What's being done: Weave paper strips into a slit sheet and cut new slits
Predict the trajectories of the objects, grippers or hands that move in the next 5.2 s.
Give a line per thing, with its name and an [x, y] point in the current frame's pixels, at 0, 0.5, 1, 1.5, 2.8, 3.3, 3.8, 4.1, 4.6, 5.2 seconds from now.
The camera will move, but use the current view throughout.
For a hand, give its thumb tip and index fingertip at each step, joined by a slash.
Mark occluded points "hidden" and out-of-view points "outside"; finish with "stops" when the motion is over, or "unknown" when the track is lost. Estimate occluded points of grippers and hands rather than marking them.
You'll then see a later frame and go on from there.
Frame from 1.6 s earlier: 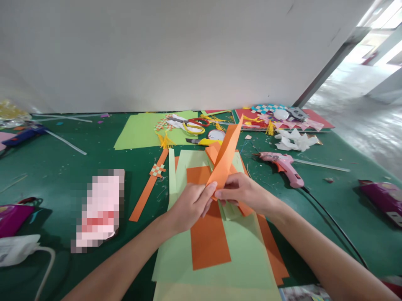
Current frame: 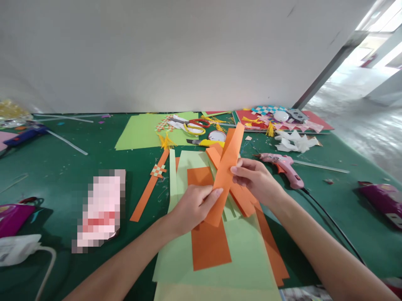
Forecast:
long folded orange paper strip: [225, 174] [216, 189] [218, 192] [217, 193] [215, 198] [212, 208] [211, 210] [212, 209] [212, 209] [210, 202]
left hand: [221, 189]/[203, 202] [218, 184]/[201, 198] [220, 190]/[203, 202] [220, 189]/[201, 200] [221, 189]/[201, 201] [221, 189]/[201, 200] [222, 189]/[214, 209] [222, 189]/[210, 208] [222, 188]/[216, 208] [217, 183]/[201, 198]
right hand: [231, 169]/[238, 175] [224, 178]/[229, 181] [219, 182]/[226, 189] [219, 181]/[223, 187] [222, 178]/[228, 184] [228, 170]/[234, 180] [233, 165]/[239, 173] [233, 165]/[240, 174] [233, 165]/[242, 175] [223, 184]/[228, 189]

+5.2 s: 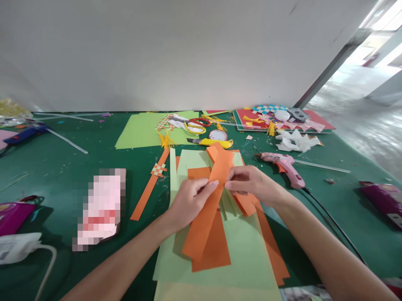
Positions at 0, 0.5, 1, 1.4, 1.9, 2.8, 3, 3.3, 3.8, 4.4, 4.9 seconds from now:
long folded orange paper strip: [211, 201] [211, 206] [212, 209] [212, 213] [207, 217] [203, 220] [202, 217] [201, 223] [201, 225] [226, 229] [223, 227]
left hand: [218, 182]/[202, 197] [221, 185]/[200, 195] [223, 189]/[202, 199] [224, 190]/[205, 202] [224, 187]/[223, 205] [223, 186]/[219, 208] [221, 185]/[213, 205] [223, 188]/[213, 208] [224, 188]/[220, 211] [224, 184]/[207, 199] [212, 174]/[200, 188]
right hand: [224, 183]/[229, 188] [227, 182]/[233, 186] [246, 159]/[251, 163] [230, 171]/[234, 178] [223, 177]/[227, 183] [234, 168]/[236, 174] [224, 192]/[228, 193] [224, 195]/[227, 202] [240, 177]/[243, 179] [226, 182]/[231, 184] [221, 192]/[223, 193]

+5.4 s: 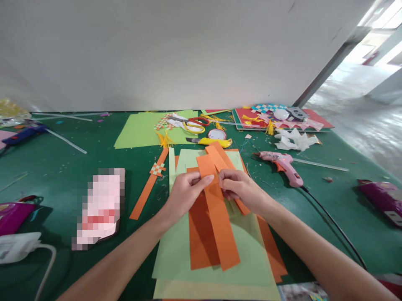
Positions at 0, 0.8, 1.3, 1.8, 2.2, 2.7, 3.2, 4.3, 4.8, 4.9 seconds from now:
long folded orange paper strip: [217, 209] [207, 192] [205, 187] [199, 176] [196, 168] [186, 159] [195, 161] [202, 209] stops
left hand: [214, 177]/[193, 187] [206, 171]/[197, 183] [209, 172]/[196, 185] [207, 172]/[202, 182] [208, 172]/[200, 182] [197, 163]/[191, 173] [206, 171]/[204, 176] [214, 180]/[206, 191] stops
right hand: [221, 186]/[223, 188] [218, 192]/[219, 193] [218, 193]/[220, 194] [219, 192]/[219, 193] [219, 191]/[220, 192] [220, 195]/[221, 196] [210, 184]/[215, 189] [216, 175]/[229, 185] stops

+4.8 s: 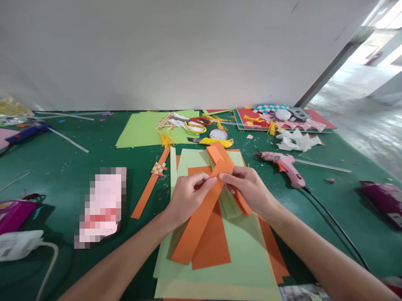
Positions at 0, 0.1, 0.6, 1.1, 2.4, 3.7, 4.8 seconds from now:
long folded orange paper strip: [203, 209] [204, 209] [204, 210] [205, 213] [206, 206] [202, 212] [204, 219]
left hand: [215, 180]/[207, 192] [215, 179]/[208, 192] [216, 179]/[207, 193] [217, 181]/[203, 194] [214, 180]/[200, 189] [219, 182]/[203, 193] [220, 185]/[203, 195]
right hand: [220, 174]/[229, 185] [219, 174]/[228, 185] [225, 170]/[233, 183] [228, 168]/[233, 180] [215, 200]/[223, 203] [232, 175]/[241, 179] [224, 176]/[235, 184]

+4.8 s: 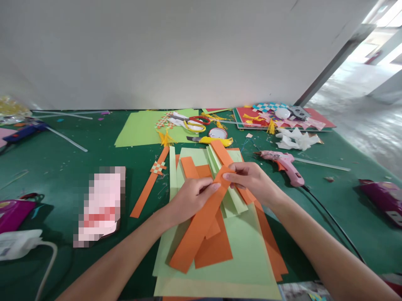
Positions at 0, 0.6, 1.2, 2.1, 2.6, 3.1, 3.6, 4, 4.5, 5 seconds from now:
long folded orange paper strip: [203, 217] [213, 198] [214, 198] [211, 188] [210, 189] [209, 193] [211, 199] [213, 200] [210, 205] [205, 211]
left hand: [219, 184]/[202, 194] [220, 186]/[202, 197] [220, 185]/[205, 197] [213, 179]/[201, 193] [213, 178]/[200, 192] [215, 178]/[201, 191] [220, 182]/[204, 195] [221, 185]/[204, 197] [220, 184]/[204, 196] [218, 181]/[204, 194]
right hand: [223, 174]/[234, 183] [229, 168]/[234, 175] [221, 177]/[229, 185] [210, 204]/[218, 208] [216, 191]/[223, 196] [220, 182]/[226, 186] [240, 163]/[245, 168] [238, 161]/[236, 170] [226, 172]/[228, 178] [219, 177]/[222, 182]

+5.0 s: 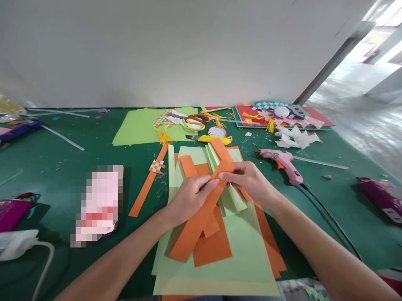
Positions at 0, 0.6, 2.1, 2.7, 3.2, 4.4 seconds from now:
long folded orange paper strip: [204, 210] [203, 207] [214, 192] [224, 175] [226, 173] [219, 190]
left hand: [217, 180]/[203, 193] [215, 179]/[200, 190] [218, 179]/[200, 191] [222, 187]/[209, 201] stops
right hand: [219, 175]/[221, 180] [221, 192]/[222, 193] [226, 167]/[233, 178] [227, 167]/[235, 177] [221, 171]/[230, 180] [221, 172]/[227, 179]

